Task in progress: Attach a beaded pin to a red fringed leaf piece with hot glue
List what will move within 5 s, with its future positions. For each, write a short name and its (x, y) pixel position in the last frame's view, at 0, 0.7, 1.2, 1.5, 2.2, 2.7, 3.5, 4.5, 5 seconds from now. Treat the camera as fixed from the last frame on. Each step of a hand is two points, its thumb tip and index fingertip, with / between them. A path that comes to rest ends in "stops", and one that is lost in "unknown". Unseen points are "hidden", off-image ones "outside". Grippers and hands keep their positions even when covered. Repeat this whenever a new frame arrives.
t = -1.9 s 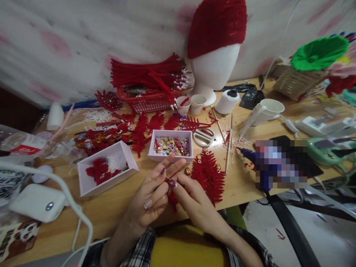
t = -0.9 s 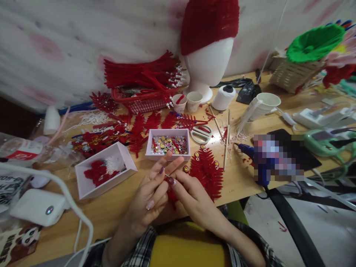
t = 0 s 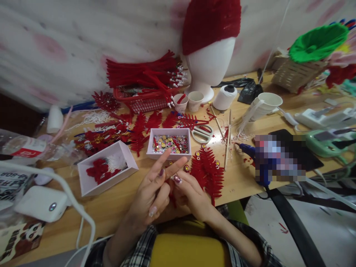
thin beaded pin: (170, 178) (164, 179) (165, 180) (166, 179) (166, 177) (166, 178) (170, 179) (164, 182) (161, 183)
left hand: (164, 168)/(171, 149) (160, 165)/(172, 152) (162, 170)/(171, 151) (163, 170)/(172, 155) (161, 168)/(172, 154) (161, 167)/(174, 153) (163, 172)/(171, 153) (155, 162)/(166, 148) (157, 163)/(164, 158)
right hand: (173, 175)/(177, 192) (167, 183)/(164, 192) (169, 184)/(163, 192) (169, 183)/(164, 191) (170, 180)/(170, 191) (170, 181)/(170, 193) (172, 178)/(176, 192) (166, 192)/(170, 201) (161, 193)/(163, 200)

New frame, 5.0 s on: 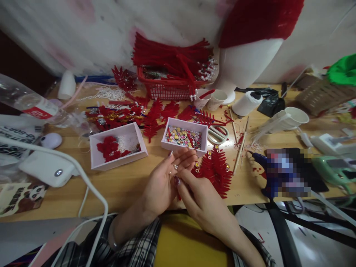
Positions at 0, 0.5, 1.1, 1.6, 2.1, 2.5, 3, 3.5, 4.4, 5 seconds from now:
thin beaded pin: (176, 174) (177, 172) (176, 173) (176, 175) (176, 172) (192, 173) (186, 173) (183, 174) stops
left hand: (175, 153)/(187, 149) (176, 154)/(184, 150) (178, 157)/(181, 152) (177, 158)/(180, 153) (175, 155)/(185, 154) (175, 155)/(184, 151) (186, 169)/(186, 148) (182, 165)/(185, 153) (182, 161)/(187, 151) (184, 163)/(189, 149)
right hand: (177, 183)/(176, 190) (175, 180)/(178, 189) (176, 181)/(178, 190) (176, 182)/(179, 192) (176, 178)/(179, 189) (193, 172)/(183, 181) (189, 181)/(191, 193) (187, 182)/(186, 193) (185, 183)/(180, 187) (186, 182)/(180, 184)

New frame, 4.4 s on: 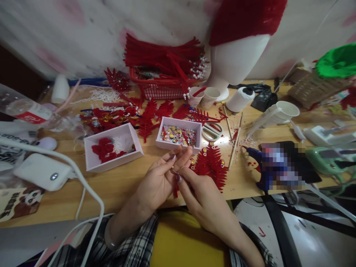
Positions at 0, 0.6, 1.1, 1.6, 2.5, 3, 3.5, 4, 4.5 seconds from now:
thin beaded pin: (176, 173) (177, 172) (177, 171) (190, 173) (180, 168) (181, 167) (181, 166) (189, 159) (224, 149)
left hand: (176, 159)/(180, 148) (178, 161)/(182, 146) (182, 162)/(185, 150) (176, 156)/(181, 142) (180, 158)/(187, 145) (183, 159)/(190, 146) (183, 160)/(190, 144) (177, 153)/(186, 142) (168, 150)/(176, 140)
right hand: (178, 179)/(174, 184) (180, 178)/(174, 181) (181, 178)/(176, 184) (192, 170)/(181, 176) (183, 174)/(179, 180) (183, 172)/(179, 179) (183, 171)/(182, 179) (192, 156)/(185, 167) (223, 146)/(216, 155)

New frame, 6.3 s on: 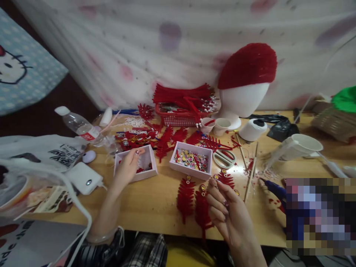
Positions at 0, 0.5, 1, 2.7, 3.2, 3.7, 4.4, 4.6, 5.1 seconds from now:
thin beaded pin: (222, 208) (220, 210) (260, 244) (247, 220) (246, 215) (251, 214) (258, 220) (254, 215) (263, 227)
red fringed leaf piece: (202, 208) (202, 208) (202, 208) (201, 210) (169, 180) (165, 185) hidden hidden hidden
red fringed leaf piece: hidden hidden hidden (214, 197) (214, 197) (214, 197) (191, 196) (166, 188) (164, 188)
right hand: (217, 183)/(218, 187) (215, 189)/(215, 193) (258, 202)/(253, 214) (246, 214)/(245, 229) (243, 212)/(243, 226) (249, 211)/(246, 224) (260, 215)/(251, 225) (257, 212)/(248, 222) (265, 221)/(256, 232)

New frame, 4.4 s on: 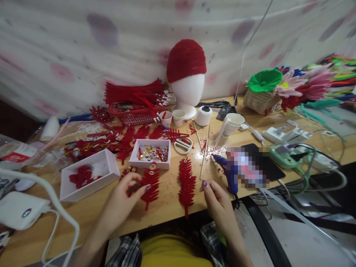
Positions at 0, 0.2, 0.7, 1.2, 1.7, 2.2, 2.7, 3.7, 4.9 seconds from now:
thin beaded pin: (204, 187) (202, 184) (207, 191) (199, 185) (200, 195) (206, 208) (209, 209) (198, 194) (168, 180)
red fringed leaf piece: (150, 186) (127, 187) stops
red fringed leaf piece: (185, 178) (185, 178) (185, 175) (176, 172) (151, 185) (147, 190) stops
red fringed leaf piece: (187, 193) (187, 193) (187, 193) (187, 193) (187, 193) (184, 186) (183, 184) (181, 189) (181, 189)
left hand: (144, 184)/(142, 182) (123, 182)/(118, 177) (183, 187)/(182, 192) (165, 189)/(166, 195) (153, 208)/(156, 211) (180, 209)/(186, 196) (194, 217)/(193, 189) (190, 210)/(192, 199) (174, 175)/(182, 170)
right hand: (204, 183)/(201, 193) (201, 182)/(199, 192) (206, 186)/(204, 197) (200, 181)/(198, 192) (202, 174)/(203, 182) (204, 177)/(208, 186) (208, 179)/(212, 189) (210, 164)/(212, 174) (186, 175)/(182, 170)

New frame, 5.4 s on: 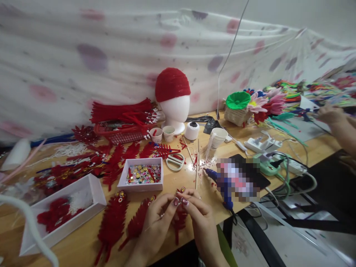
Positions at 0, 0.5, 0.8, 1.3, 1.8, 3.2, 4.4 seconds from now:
thin beaded pin: (170, 208) (156, 217) (150, 220) (152, 227) (150, 227) (147, 230) (152, 236)
red fringed leaf piece: (179, 218) (179, 218) (179, 218) (179, 218) (179, 218) (179, 209) (183, 214)
left hand: (179, 197)/(183, 206) (171, 202)/(172, 218) (164, 205)/(173, 216) (164, 210)/(169, 219) (161, 212)/(165, 224) (160, 210)/(163, 219) (165, 216)/(171, 221)
right hand: (183, 199)/(177, 196) (178, 201)/(176, 208) (172, 202)/(170, 206) (175, 204)/(174, 208) (176, 203)/(176, 208) (180, 227)/(174, 215) (214, 215)/(229, 230)

